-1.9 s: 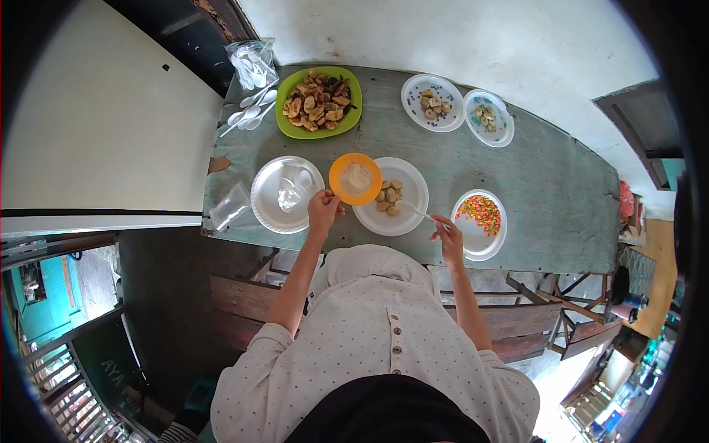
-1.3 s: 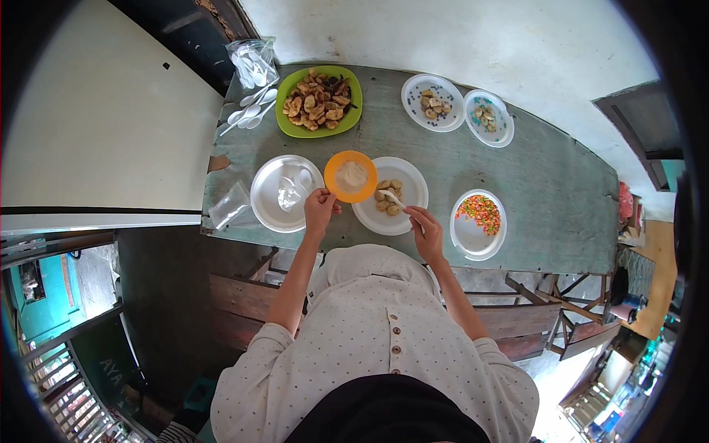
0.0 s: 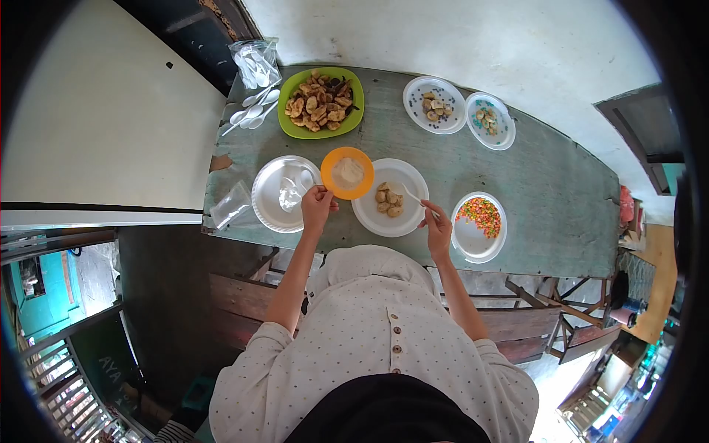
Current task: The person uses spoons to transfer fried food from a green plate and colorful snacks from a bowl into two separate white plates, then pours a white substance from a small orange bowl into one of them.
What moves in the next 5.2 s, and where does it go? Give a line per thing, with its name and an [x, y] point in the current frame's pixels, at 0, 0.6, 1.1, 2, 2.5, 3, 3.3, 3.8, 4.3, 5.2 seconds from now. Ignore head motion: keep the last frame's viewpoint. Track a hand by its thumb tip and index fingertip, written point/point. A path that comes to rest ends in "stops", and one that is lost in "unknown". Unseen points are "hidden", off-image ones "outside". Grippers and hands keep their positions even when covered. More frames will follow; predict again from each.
small orange bowl: [348, 173] [352, 176] [367, 182] [352, 178] [360, 181] [365, 181] [353, 177] [355, 177] [372, 186] [352, 175]
white plastic spoon: [415, 198] [408, 193] [392, 187] [421, 198] [406, 192] [402, 192] [416, 198] [425, 205] [407, 189] [386, 186]
left hand: [331, 190]/[331, 191] [335, 193]/[335, 193] [349, 198]/[348, 198] [335, 195]/[334, 195] [342, 196]/[342, 197] [347, 197]/[346, 197] [336, 194]/[336, 194] [338, 194]/[337, 195] [352, 199]/[351, 200] [332, 192]/[334, 192]
right hand: [427, 210]/[424, 202] [424, 207]/[420, 197] [413, 205]/[408, 197] [436, 216]/[434, 206] [422, 208]/[418, 198] [423, 205]/[418, 198] [437, 212]/[432, 205] [444, 217]/[439, 210] [427, 207]/[424, 198] [403, 210]/[399, 199]

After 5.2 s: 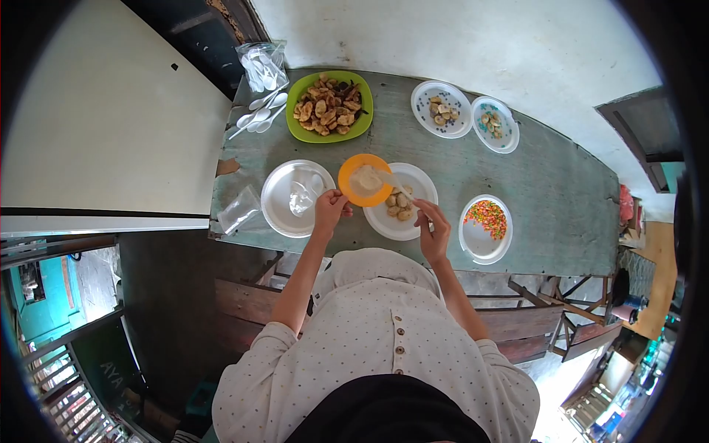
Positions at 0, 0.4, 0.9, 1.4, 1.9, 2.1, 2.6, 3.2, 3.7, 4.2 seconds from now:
small orange bowl: [366, 179] [272, 160] [258, 162] stops
white plastic spoon: [402, 190] [423, 195] [414, 202] [415, 212] [431, 229] [454, 234] [511, 246] [498, 253] [512, 257] [497, 250]
white plastic spoon: [317, 188] [317, 188] [317, 188] [317, 188] [330, 193] [356, 197] [491, 238] [504, 258] [499, 254] [491, 243]
left hand: [345, 196]/[346, 197] [263, 178]/[264, 180] [252, 179]/[254, 180] [285, 197]/[277, 188] [328, 211]/[320, 212] [341, 211]/[332, 211] [478, 233]/[474, 230] [497, 260]/[494, 256] [490, 257]/[486, 254] [485, 247]/[481, 246]
right hand: [419, 214]/[415, 204] [437, 209]/[433, 201] [428, 220]/[423, 210] [426, 229]/[424, 221] [439, 247]/[439, 238] [460, 252]/[460, 244] [515, 260]/[515, 253] [503, 265]/[503, 259] [511, 274]/[513, 267] [499, 264]/[500, 257]

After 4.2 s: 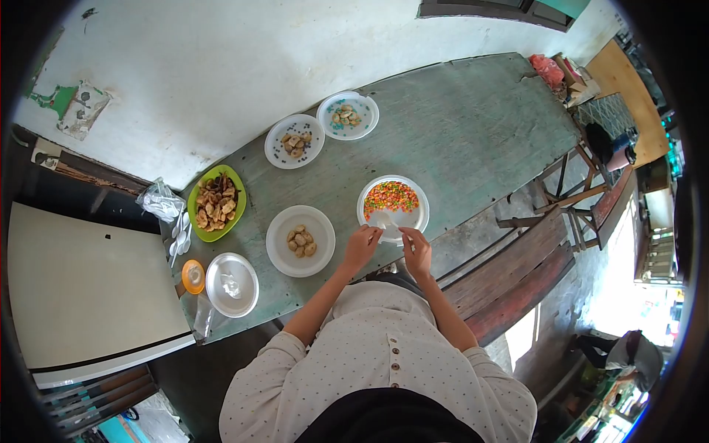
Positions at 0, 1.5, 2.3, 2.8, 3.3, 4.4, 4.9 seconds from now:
white plastic spoon: [393, 226] [420, 209] [407, 209] [412, 207] [407, 213] [397, 212] [393, 214]
white plastic spoon: [377, 226] [374, 207] [384, 217] [381, 213] [378, 213] [368, 212] [367, 212]
left hand: [380, 232]/[379, 232] [373, 204]/[373, 210] [381, 210]/[381, 217] [377, 209]/[377, 216] [374, 210]/[374, 217] [364, 208]/[364, 215] [366, 211]/[366, 217]
right hand: [406, 236]/[402, 230] [435, 210]/[432, 210] [422, 213]/[418, 210] [431, 212]/[425, 208] [425, 220]/[419, 215] [411, 216]/[407, 212] [405, 220]/[402, 217]

